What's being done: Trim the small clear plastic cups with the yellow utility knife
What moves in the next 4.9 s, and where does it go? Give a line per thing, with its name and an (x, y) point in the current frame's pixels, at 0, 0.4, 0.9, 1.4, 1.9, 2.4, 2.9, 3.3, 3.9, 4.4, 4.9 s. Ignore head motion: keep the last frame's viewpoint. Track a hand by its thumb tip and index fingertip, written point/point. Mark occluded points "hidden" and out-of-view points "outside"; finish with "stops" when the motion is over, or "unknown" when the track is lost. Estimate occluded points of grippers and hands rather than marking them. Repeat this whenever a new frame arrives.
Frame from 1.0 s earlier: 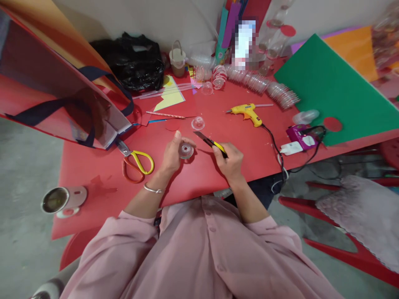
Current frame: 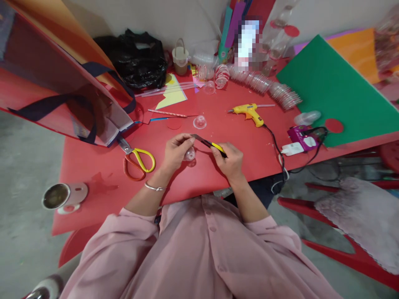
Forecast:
yellow and black utility knife: (212, 145) (212, 145) (212, 145) (214, 141) (220, 140) (219, 139) (210, 129) (204, 125) (205, 129) (207, 129) (209, 129)
small clear plastic cup: (190, 154) (190, 154) (189, 153) (191, 140) (193, 139) (197, 142) (198, 140) (194, 135) (196, 137) (197, 137) (200, 138)
left hand: (195, 139)/(192, 141) (194, 139)/(193, 140) (194, 137)/(191, 140) (195, 140)/(191, 131) (194, 139)/(191, 131) (197, 145)/(194, 132) (196, 141)/(192, 131) (191, 136)/(186, 129) (194, 137)/(187, 129) (196, 138)/(189, 126) (194, 136)/(188, 135)
right hand: (213, 149)/(213, 148) (213, 149)/(214, 147) (213, 149)/(214, 147) (214, 147)/(216, 143) (216, 146)/(219, 142) (215, 147)/(218, 141) (198, 146)/(204, 134) (194, 140)/(199, 132) (194, 143)/(201, 136) (195, 144)/(202, 140) (197, 142)/(202, 134)

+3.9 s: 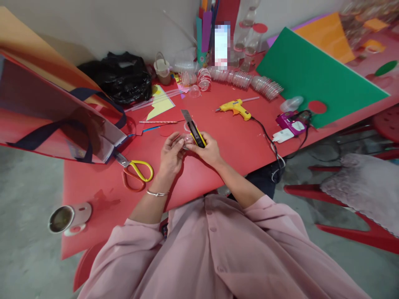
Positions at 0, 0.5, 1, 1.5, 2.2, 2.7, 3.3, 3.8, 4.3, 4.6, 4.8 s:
left hand: (185, 140)/(178, 134) (187, 141)/(179, 131) (185, 139)/(180, 140) (191, 141)/(192, 142) (191, 141)/(191, 144) (190, 142)/(191, 143) (191, 142)/(191, 144) (190, 142)/(191, 143) (190, 144)/(189, 141) (191, 143)/(191, 143) (191, 143)/(191, 144)

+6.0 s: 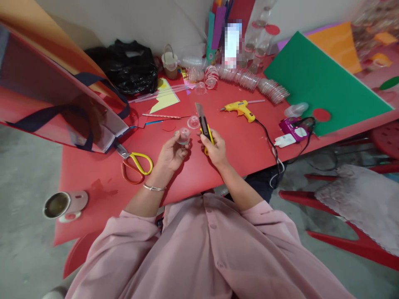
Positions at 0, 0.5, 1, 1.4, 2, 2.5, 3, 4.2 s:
yellow and black utility knife: (205, 128) (199, 142) (194, 143) (194, 143) (201, 137) (194, 144) stops
small clear plastic cup: (183, 137) (178, 135) (177, 135) (175, 134) (173, 135) (173, 135) (171, 132) (169, 131)
left hand: (182, 132)/(185, 135) (175, 128)/(178, 128) (172, 127)/(178, 129) (171, 127)/(176, 129) (168, 125)/(176, 130) (167, 125)/(175, 131) (166, 127)/(169, 125) (162, 126)/(168, 124)
right hand: (201, 135)/(200, 132) (204, 148)/(200, 137) (201, 151)/(198, 139) (201, 151)/(198, 139) (206, 146)/(205, 134) (201, 151)/(198, 140) stops

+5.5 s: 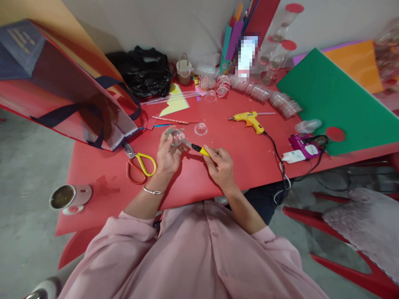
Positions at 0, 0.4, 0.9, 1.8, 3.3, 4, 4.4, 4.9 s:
small clear plastic cup: (177, 138) (178, 139) (179, 140) (180, 141) (182, 150) (178, 144) stops
left hand: (172, 134)/(175, 129) (174, 133)/(175, 129) (173, 132)/(179, 131) (173, 131)/(181, 129) (183, 135)/(190, 148) (167, 127)/(186, 139) (164, 127)/(183, 135) (164, 128)/(184, 137)

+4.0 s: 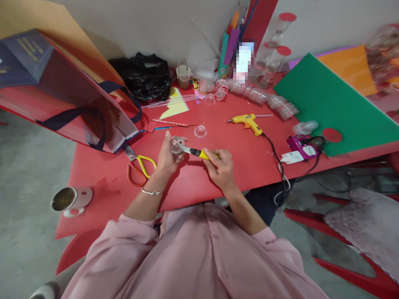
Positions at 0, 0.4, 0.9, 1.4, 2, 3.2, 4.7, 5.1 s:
left hand: (168, 129)/(186, 141) (165, 129)/(183, 137) (165, 130)/(184, 139) (164, 130)/(183, 139) (166, 130)/(184, 139) (167, 130)/(181, 135) (193, 144)/(178, 133) (193, 149)/(178, 133)

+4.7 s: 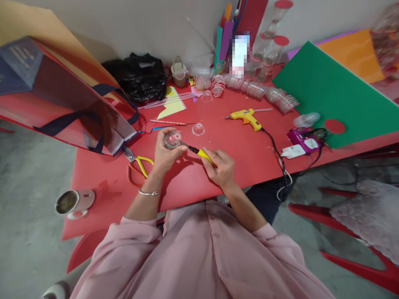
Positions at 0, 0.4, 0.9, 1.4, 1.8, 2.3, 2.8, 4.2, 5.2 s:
left hand: (190, 143)/(174, 133) (190, 148)/(174, 132) (189, 146)/(172, 134) (188, 145)/(173, 135) (187, 145)/(174, 136) (186, 150)/(171, 135) stops

